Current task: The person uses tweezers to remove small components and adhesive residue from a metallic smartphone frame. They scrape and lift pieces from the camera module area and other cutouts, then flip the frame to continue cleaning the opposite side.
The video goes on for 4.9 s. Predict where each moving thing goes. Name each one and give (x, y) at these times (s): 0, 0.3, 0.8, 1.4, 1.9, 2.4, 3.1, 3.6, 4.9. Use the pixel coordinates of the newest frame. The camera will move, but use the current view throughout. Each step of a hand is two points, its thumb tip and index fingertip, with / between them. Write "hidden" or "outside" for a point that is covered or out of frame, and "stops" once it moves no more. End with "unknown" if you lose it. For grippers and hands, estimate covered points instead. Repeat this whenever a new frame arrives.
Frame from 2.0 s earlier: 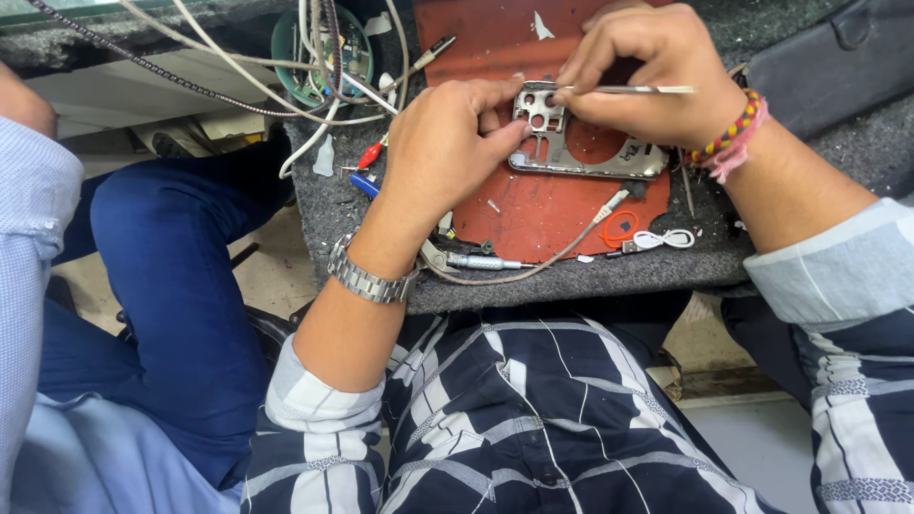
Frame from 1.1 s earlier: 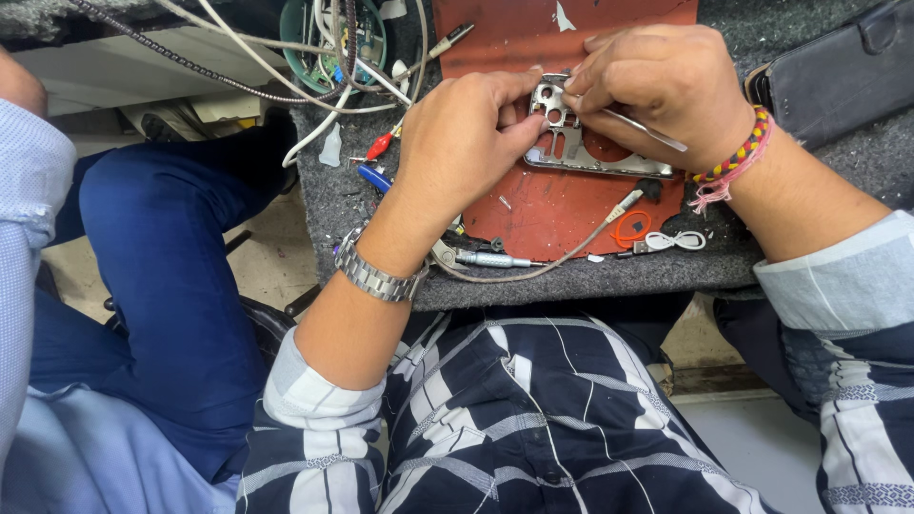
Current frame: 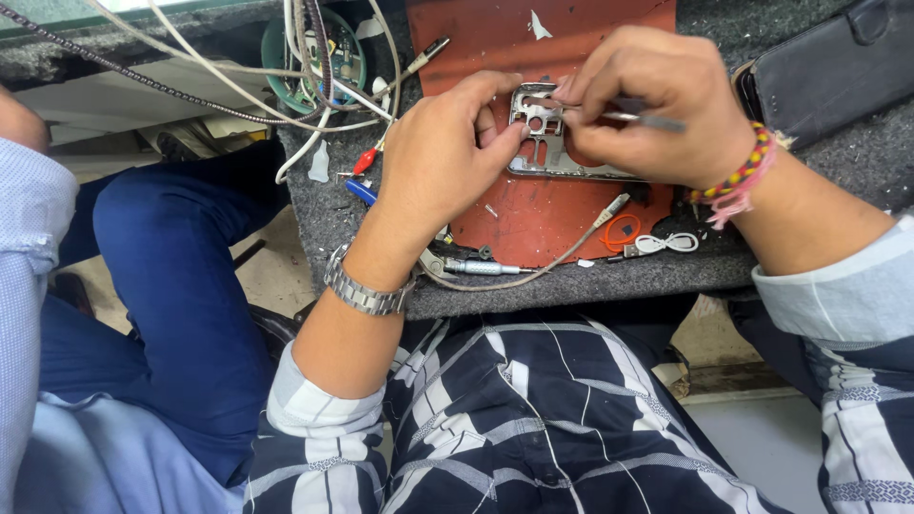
left hand: (521, 130)/(516, 80) (523, 132)/(518, 81) (528, 129)/(524, 97) (526, 126)/(525, 91) (528, 125)/(529, 94) (527, 125)/(525, 93) stops
right hand: (569, 125)/(595, 112) (565, 112)/(604, 115) (569, 96)/(613, 108) (547, 97)/(584, 102) (555, 96)/(596, 104) (542, 99)/(577, 104) (525, 107)/(567, 107) (520, 112)/(565, 113) (528, 104)/(569, 116)

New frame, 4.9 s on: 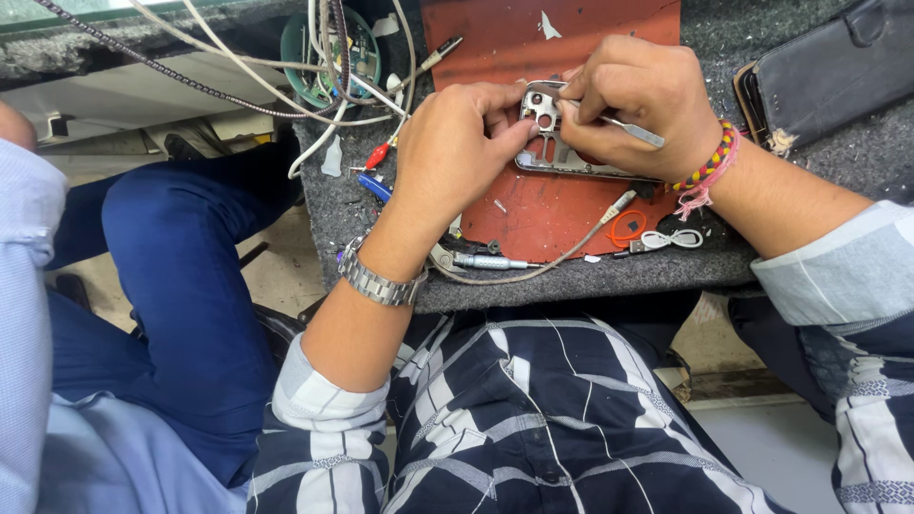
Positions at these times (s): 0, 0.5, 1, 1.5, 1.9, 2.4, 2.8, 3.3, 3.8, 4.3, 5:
steel tweezers: (608, 120) (637, 115) (628, 117) (621, 113) (613, 108) (609, 114) (622, 111) (607, 113) stops
right hand: (537, 102)/(576, 114) (573, 97)/(610, 101) (567, 103)/(608, 104) (537, 91)/(584, 97) (532, 93)/(576, 97) (533, 107)/(570, 107) (542, 95)/(586, 98) (520, 117)/(563, 113) (527, 107)/(573, 113) (538, 113)/(582, 117) (542, 101)/(578, 110)

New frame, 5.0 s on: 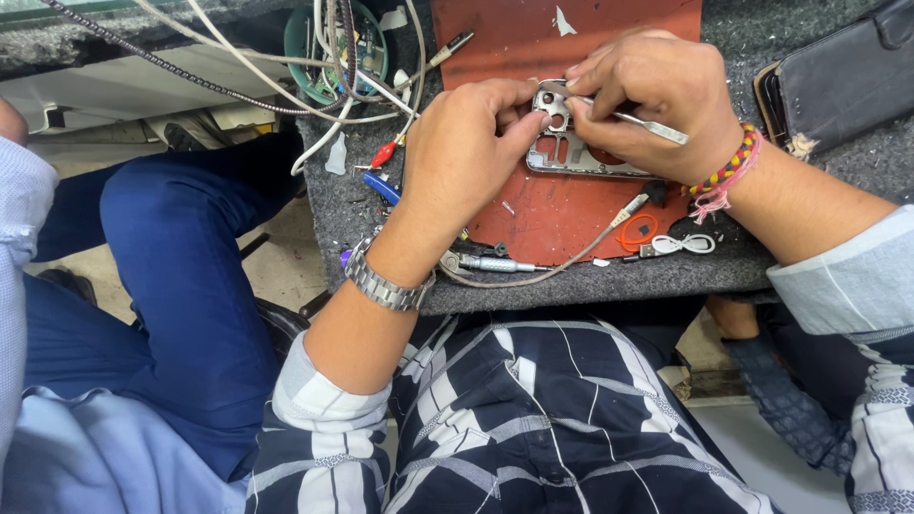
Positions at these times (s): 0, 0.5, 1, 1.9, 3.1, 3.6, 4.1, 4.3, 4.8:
steel tweezers: (626, 117) (623, 120) (621, 121) (626, 122) (634, 128) (588, 123) (573, 124) (595, 115) (769, 73)
left hand: (548, 117)/(539, 96) (547, 116)/(537, 92) (549, 115)/(538, 96) (546, 118)/(536, 96) (542, 117)/(534, 90) (526, 120)/(515, 84) (522, 113)/(509, 107) (536, 103)/(526, 65) (558, 134)/(560, 81)
right hand: (554, 99)/(591, 110) (544, 107)/(587, 115) (546, 116)/(591, 118) (556, 118)/(596, 119) (564, 95)/(602, 110) (535, 112)/(535, 83) (542, 92)/(547, 83) (551, 79)/(565, 72) (690, 13)/(680, 78)

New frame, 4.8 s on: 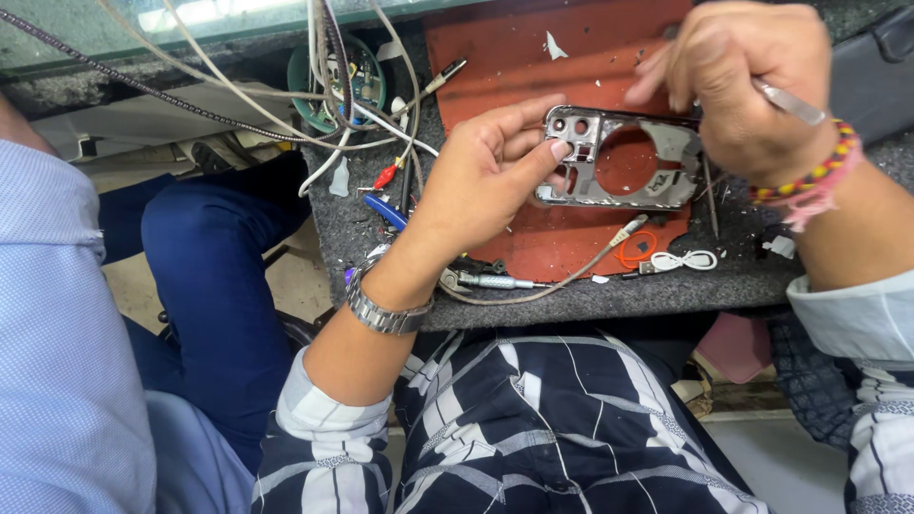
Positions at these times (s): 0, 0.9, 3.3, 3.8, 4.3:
metal smartphone frame: (618, 157) (627, 167) (630, 163) (624, 139) (598, 153)
steel tweezers: (764, 90) (676, 131) hidden (712, 97) (676, 120)
left hand: (558, 151)/(560, 98) (559, 150)/(573, 108) (589, 132)/(603, 104) (544, 108)/(560, 84) (573, 151)/(576, 111)
right hand: (681, 34)/(676, 96) (613, 124)/(613, 109) unknown

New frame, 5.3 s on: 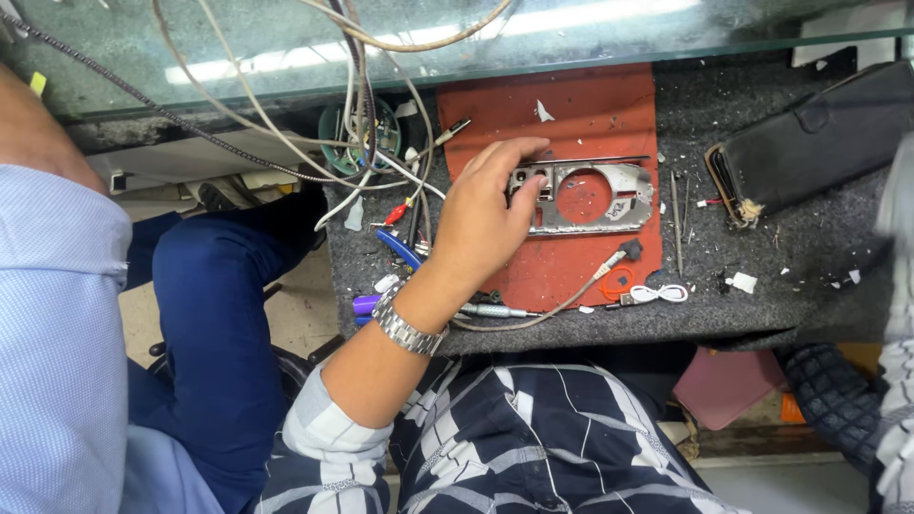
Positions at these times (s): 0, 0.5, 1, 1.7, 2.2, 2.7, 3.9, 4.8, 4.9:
steel tweezers: hidden hidden hidden (608, 199) (613, 204) (619, 198) (619, 189) (757, 162) (777, 158)
left hand: (538, 181)/(541, 143) (537, 183)/(548, 146) (511, 162)/(518, 137) (515, 180)/(519, 138) (517, 176)/(520, 140) (520, 174)/(521, 142) (517, 169)/(517, 148) (518, 166)/(508, 168) (503, 146)/(508, 133)

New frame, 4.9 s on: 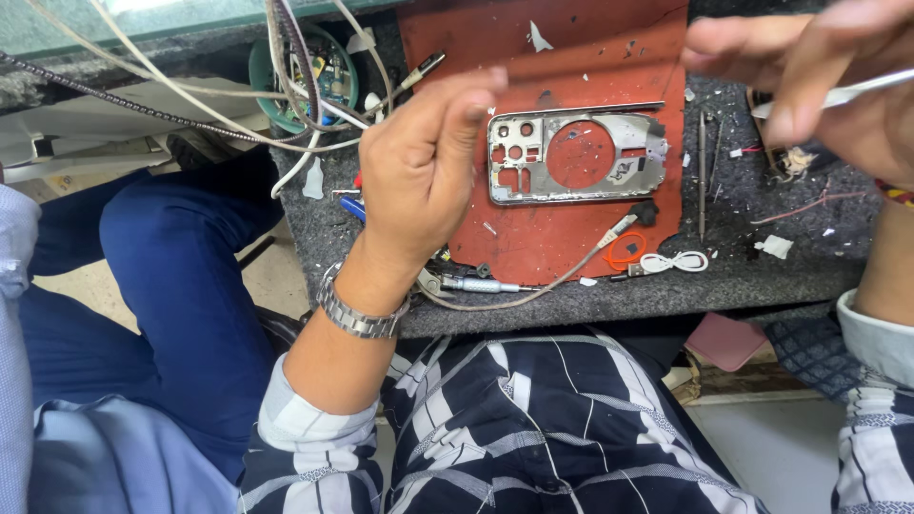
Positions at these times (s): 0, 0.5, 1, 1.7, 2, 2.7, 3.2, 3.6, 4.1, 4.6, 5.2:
metal smartphone frame: (577, 156) (577, 156) (577, 156) (577, 156) (577, 156) (577, 156) (577, 156) (577, 156) (579, 155) (555, 142) (559, 129)
steel tweezers: (843, 93) (850, 78) (858, 64) (845, 14) (791, 48) (526, 263) (399, 366) hidden hidden hidden (775, 35)
left hand: (485, 90)/(493, 71) (501, 130)/(497, 115) (413, 131)/outside (410, 90)/(503, 82) (328, 117)/(507, 105) (597, 206)/(563, 189) (626, 304)/(624, 266) (613, 260)/(622, 223) (563, 228)/(586, 135) (552, 160)/(558, 112) (578, 184)/(582, 131)
right hand: (861, 31)/(775, 40) (685, 90)/(691, 77) outside/(764, 43) outside/(745, 61) (747, 99)/(698, 81) (597, 212)/(593, 166) (451, 430)/(435, 350) (499, 452)/(451, 406) (537, 480)/(490, 443) (620, 182)/(604, 121) outside/(709, 29)

